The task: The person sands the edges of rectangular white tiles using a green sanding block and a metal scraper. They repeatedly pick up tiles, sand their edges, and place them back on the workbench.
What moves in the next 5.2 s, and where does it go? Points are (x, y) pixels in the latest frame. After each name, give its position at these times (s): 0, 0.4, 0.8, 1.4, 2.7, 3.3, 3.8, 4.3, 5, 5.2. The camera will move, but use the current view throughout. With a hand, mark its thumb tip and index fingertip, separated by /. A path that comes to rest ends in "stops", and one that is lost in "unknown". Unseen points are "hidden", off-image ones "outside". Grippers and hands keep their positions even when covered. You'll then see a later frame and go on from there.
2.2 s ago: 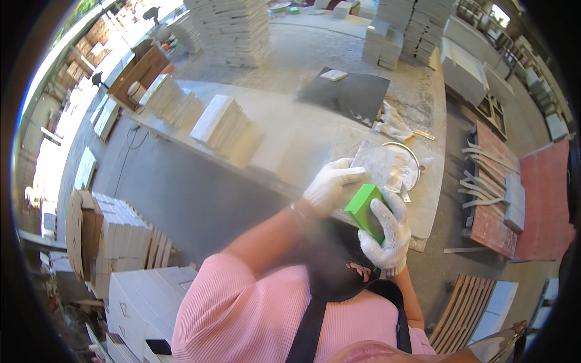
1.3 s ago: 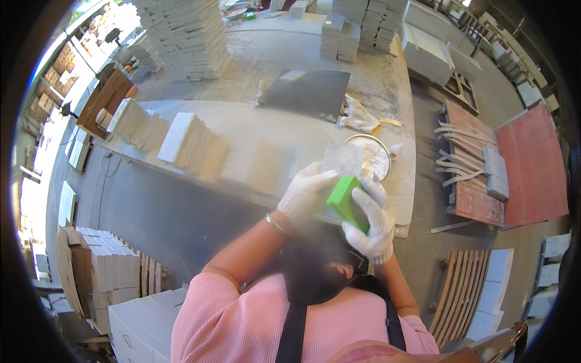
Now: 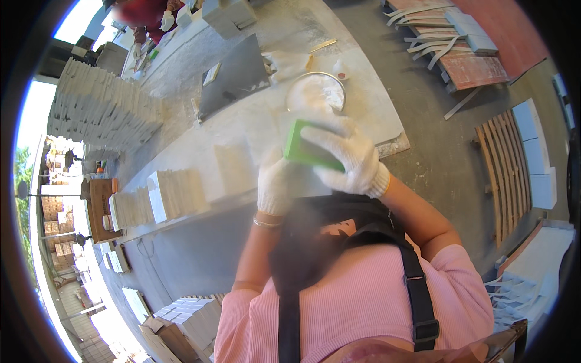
green sanding block: (310, 146) (312, 152) (369, 96) (366, 109) stops
rectangular white marble tile: (304, 150) (306, 148) (316, 158) (318, 155) (321, 155) (330, 157) (333, 159) (335, 162) (317, 146) (309, 139)
left hand: (298, 155)/(301, 147) (300, 152)/(305, 142) (306, 156)/(308, 142) (308, 155)/(307, 138) (311, 148)/(303, 132) (283, 134)/(289, 125) (319, 154)/(320, 140) (319, 153)/(325, 141) (297, 136)/(305, 128) (285, 130)/(293, 125)
right hand: (323, 161)/(311, 130) (325, 162)/(309, 134) (367, 108)/(374, 82) (334, 117)/(324, 120) (336, 179)/(331, 166) (345, 182)/(339, 168) (347, 184)/(341, 168) (351, 176)/(345, 166) (336, 150)/(332, 145) (341, 179)/(336, 159)

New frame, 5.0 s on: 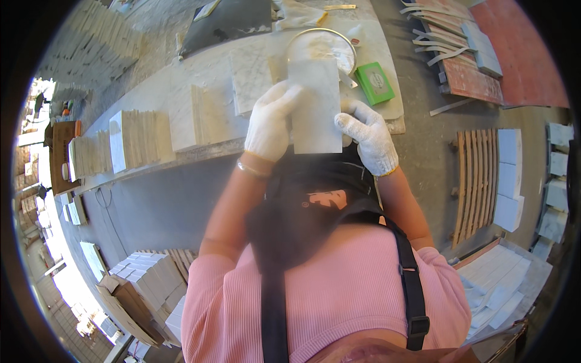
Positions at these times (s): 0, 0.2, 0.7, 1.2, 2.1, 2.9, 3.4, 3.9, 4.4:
rectangular white marble tile: (316, 107) (307, 97) (308, 94) (311, 99) (328, 122) (338, 128) (352, 120) (322, 122) (308, 147)
left hand: (296, 91)/(305, 84) (284, 81)/(293, 77) (284, 86)/(292, 86) (288, 89)/(297, 88) (299, 106)/(310, 96) (312, 125)/(326, 120) (326, 166)/(333, 150) (291, 145)/(299, 128) (278, 146)/(286, 135)
right hand: (337, 117)/(331, 109) (335, 149)/(331, 125) (313, 149)/(342, 86) (355, 124)/(381, 82) (345, 140)/(341, 116) (353, 150)/(352, 124) (365, 142)/(363, 116) (366, 128)/(351, 121) (339, 125)/(336, 110)

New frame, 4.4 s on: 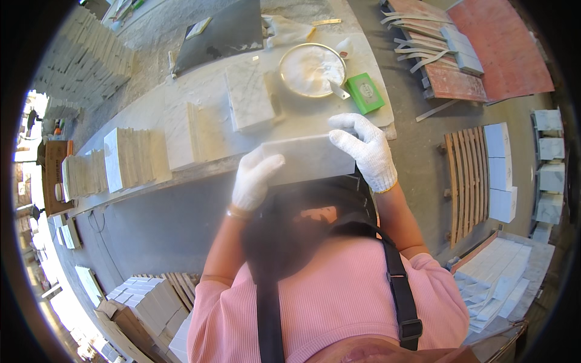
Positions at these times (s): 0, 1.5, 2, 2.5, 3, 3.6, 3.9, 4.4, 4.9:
green sanding block: (365, 93) (365, 93) (365, 93) (366, 90) (300, 126) (293, 115) (294, 114) (295, 117) (301, 134)
rectangular white marble tile: (307, 159) (270, 132) (262, 106) stops
left hand: (276, 160)/(284, 149) (245, 99)/(242, 86) (256, 93)/(248, 72) (265, 95)/(255, 71) (273, 95)/(265, 71) stops
right hand: (335, 135)/(331, 121) (311, 142)/(303, 139) (303, 138)/(296, 125) (364, 101)/(377, 80) (306, 137)/(304, 108) (290, 126)/(303, 91) (292, 122)/(301, 91) (293, 123)/(295, 96) (297, 148)/(305, 113)

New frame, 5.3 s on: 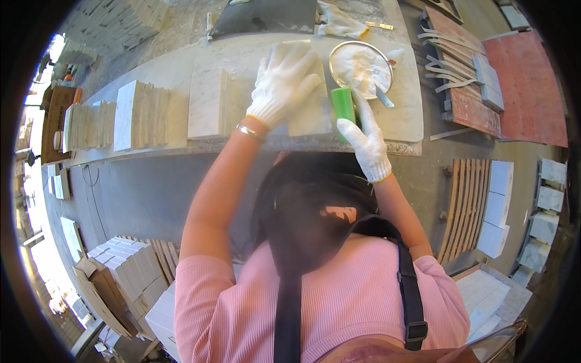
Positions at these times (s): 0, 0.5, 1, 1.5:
green sanding block: (344, 113) (403, 112) stops
right hand: (342, 122)/(354, 91) (400, 123)/(412, 108) (339, 139)/(319, 114) (347, 135)/(349, 109)

